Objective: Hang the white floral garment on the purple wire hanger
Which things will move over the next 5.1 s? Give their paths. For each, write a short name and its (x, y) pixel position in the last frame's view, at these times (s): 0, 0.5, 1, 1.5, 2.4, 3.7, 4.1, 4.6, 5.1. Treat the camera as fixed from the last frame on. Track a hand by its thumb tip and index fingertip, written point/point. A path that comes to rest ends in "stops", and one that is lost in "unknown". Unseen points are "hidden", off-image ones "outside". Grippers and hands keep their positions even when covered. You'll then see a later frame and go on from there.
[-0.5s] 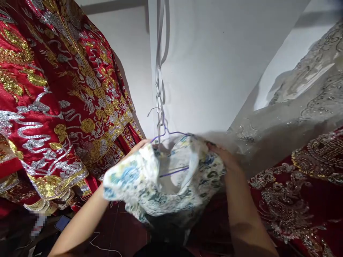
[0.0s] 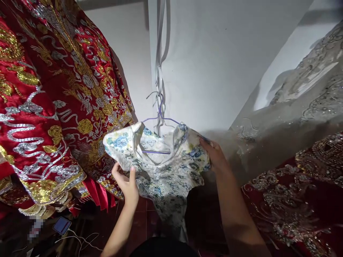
white floral garment: (161, 171) (153, 157) (152, 157) (164, 155) (160, 155) (170, 184) (157, 193) (164, 186) (156, 181)
left hand: (133, 166)/(122, 161) (139, 165)/(140, 168) (157, 175)/(157, 171) (163, 173)/(165, 176) (156, 140)/(157, 131) (170, 161)/(170, 164) (159, 167)/(162, 160) (139, 182)/(134, 193) (133, 184)/(125, 189)
right hand: (200, 139)/(198, 139) (170, 159)/(166, 167) (160, 168)/(161, 177) (163, 170)/(165, 174) (166, 134)/(164, 142) (172, 168)/(167, 169) (158, 178)/(154, 173) (176, 141)/(179, 147) (173, 145)/(175, 148)

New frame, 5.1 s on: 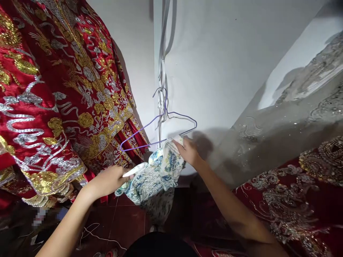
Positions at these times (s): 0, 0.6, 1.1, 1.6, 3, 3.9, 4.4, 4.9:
white floral garment: (155, 177) (156, 164) (158, 167) (170, 159) (182, 156) (153, 170) (159, 163) (166, 157)
purple wire hanger: (162, 126) (162, 126) (169, 128) (169, 124) (182, 113) (146, 123) (159, 119) (159, 124)
left hand: (133, 179)/(125, 183) (130, 146)/(125, 151) (140, 133)/(138, 134) (142, 128)/(145, 126) (158, 123)/(159, 113) (113, 170)/(117, 149) unknown
right hand: (174, 142)/(176, 145) (179, 144)/(183, 147) (173, 153)/(175, 152) (216, 139)/(215, 136) (226, 149)/(214, 146) (188, 127)/(187, 133) (204, 124)/(202, 129) (205, 128)/(202, 130)

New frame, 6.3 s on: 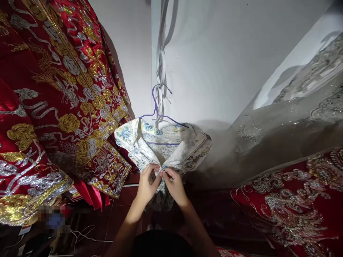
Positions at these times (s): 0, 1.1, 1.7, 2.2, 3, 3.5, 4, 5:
white floral garment: (162, 153) (159, 154) (161, 160) (158, 153) (161, 159) (174, 161) (143, 173) (182, 202)
left hand: (160, 174)/(161, 170) (164, 177)/(164, 179) (160, 155)/(157, 160) (154, 129)/(156, 132) (161, 135)/(159, 141) (141, 131)/(134, 128) (112, 148)/(111, 148) (163, 200)/(155, 207)
right hand: (163, 173)/(163, 178) (166, 177)/(165, 182) (164, 177)/(166, 180) (162, 170)/(161, 172) (170, 123)/(167, 129) (227, 150)/(225, 153) (179, 159)/(180, 158) (175, 181)/(168, 184)

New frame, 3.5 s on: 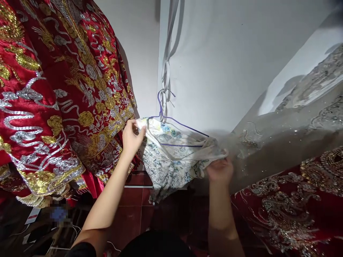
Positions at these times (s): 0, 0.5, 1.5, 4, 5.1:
white floral garment: (174, 158) (145, 168) (179, 193) (170, 165) (159, 160)
purple wire hanger: (167, 128) (167, 128) (167, 128) (139, 126) (171, 117)
left hand: (145, 129)/(139, 126) (119, 144)/(118, 143) (162, 192)/(154, 198) (142, 118)/(139, 121) (126, 163)/(128, 168)
right hand: (225, 151)/(223, 154) (180, 158)/(180, 158) (173, 173)/(167, 176) (221, 146)/(184, 148) (188, 140)/(194, 115)

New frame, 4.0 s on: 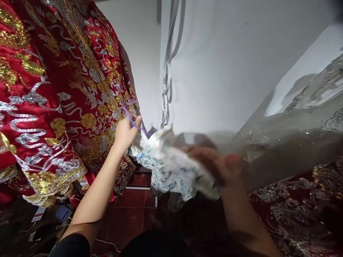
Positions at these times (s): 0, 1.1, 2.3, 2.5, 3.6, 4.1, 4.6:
white floral garment: (171, 168) (161, 163) (161, 153) (167, 154) (163, 148) (171, 162) (174, 187)
purple wire hanger: (140, 128) (172, 119) (167, 125) stops
left hand: (143, 121)/(140, 123) (128, 165)/(129, 170) (159, 182)/(160, 176) (161, 179)/(162, 183) (137, 124)/(139, 124) (144, 157)/(143, 157) (176, 165)/(177, 165)
right hand: (224, 149)/(186, 151) (190, 142)/(196, 117) (159, 174)/(158, 184) (162, 159)/(162, 170) (165, 144)/(164, 154) (172, 169)/(173, 178) unknown

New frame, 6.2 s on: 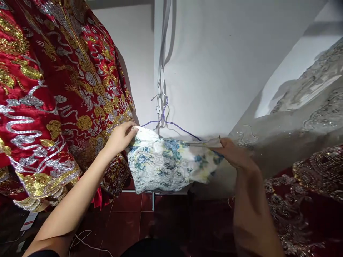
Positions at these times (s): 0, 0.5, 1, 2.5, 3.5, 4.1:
white floral garment: (166, 161) (160, 167) (177, 168) (168, 164) (154, 153) (149, 157)
purple wire hanger: (163, 129) (161, 127) (176, 125) hidden (157, 129) (157, 129)
left hand: (137, 130)/(139, 129) (129, 131)/(128, 137) (150, 130)/(153, 128) (151, 156)/(149, 156) (151, 159)/(150, 167) (154, 175)/(155, 170)
right hand: (206, 148)/(205, 144) (201, 136)/(190, 139) unknown

